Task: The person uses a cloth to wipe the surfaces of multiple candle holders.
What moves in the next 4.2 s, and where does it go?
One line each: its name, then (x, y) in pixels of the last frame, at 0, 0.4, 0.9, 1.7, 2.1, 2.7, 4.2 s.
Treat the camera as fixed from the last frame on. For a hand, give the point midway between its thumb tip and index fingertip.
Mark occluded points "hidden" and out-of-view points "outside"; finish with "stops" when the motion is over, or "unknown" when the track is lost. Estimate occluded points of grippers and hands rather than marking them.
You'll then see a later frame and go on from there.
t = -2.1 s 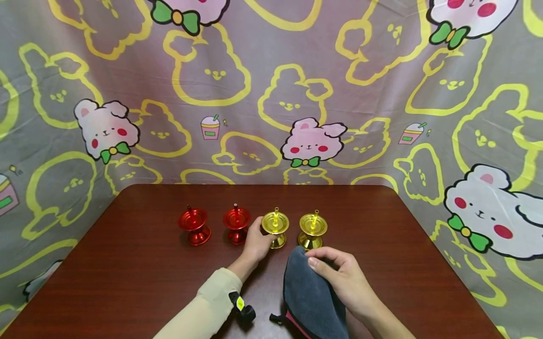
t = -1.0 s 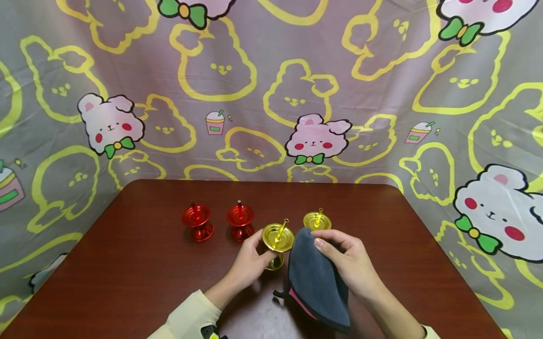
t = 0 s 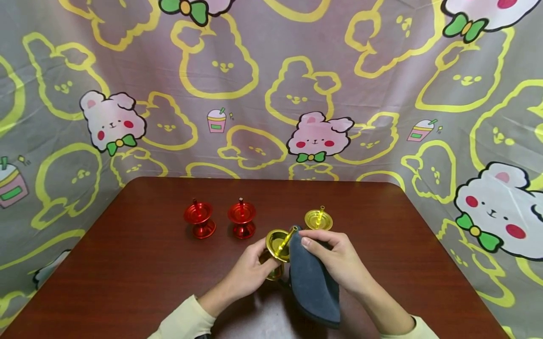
dark gray cloth with pink lining: (313, 281) (312, 282) (310, 287) (304, 288) (308, 288) (309, 293) (307, 294)
left hand: (287, 252) (288, 251) (286, 254) (281, 253) (281, 252) (281, 257) (277, 256)
right hand: (299, 239) (297, 243) (290, 252) (289, 255) (295, 254) (294, 260) (293, 259)

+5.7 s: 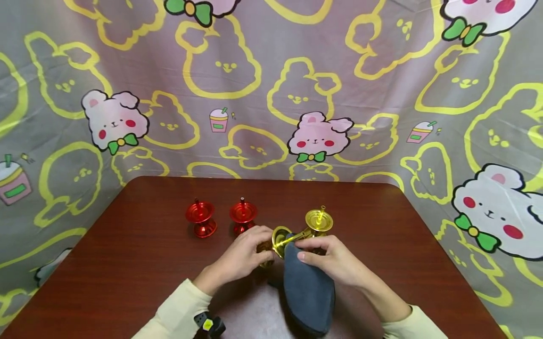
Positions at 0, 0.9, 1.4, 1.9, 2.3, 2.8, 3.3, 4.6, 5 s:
gold candle holder: (277, 246) (280, 242) (282, 250) (284, 246) (285, 245) (282, 243) (280, 230) (282, 216) (284, 215)
dark gray cloth with pink lining: (308, 287) (307, 287) (315, 290) (314, 290) (312, 290) (313, 289) (311, 268) (303, 254) (302, 257)
left hand: (278, 250) (282, 245) (282, 252) (285, 248) (287, 247) (284, 245) (281, 233) (286, 214) (287, 213)
right hand: (295, 252) (297, 251) (299, 256) (300, 255) (298, 256) (298, 251) (290, 239) (292, 221) (293, 221)

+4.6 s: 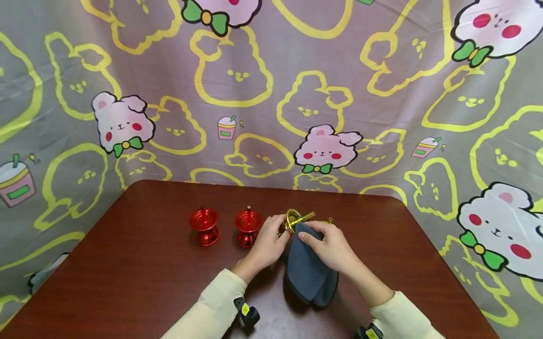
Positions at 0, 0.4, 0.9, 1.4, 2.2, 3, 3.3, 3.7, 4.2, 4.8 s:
left hand: (293, 224) (294, 223) (290, 225) (289, 229) (291, 228) (286, 233) (289, 231) (290, 231) (294, 234) (295, 229)

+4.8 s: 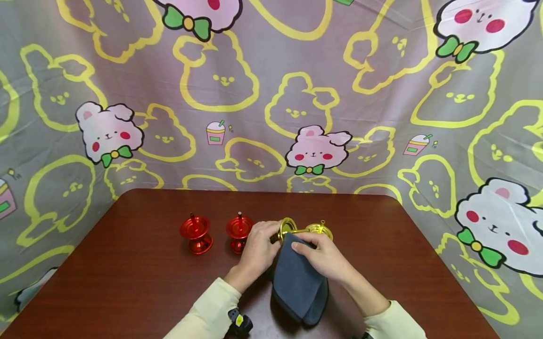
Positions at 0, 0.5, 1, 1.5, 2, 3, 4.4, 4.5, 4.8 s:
right hand: (290, 240) (288, 245) (292, 249) (291, 249) (297, 247) (300, 239) stops

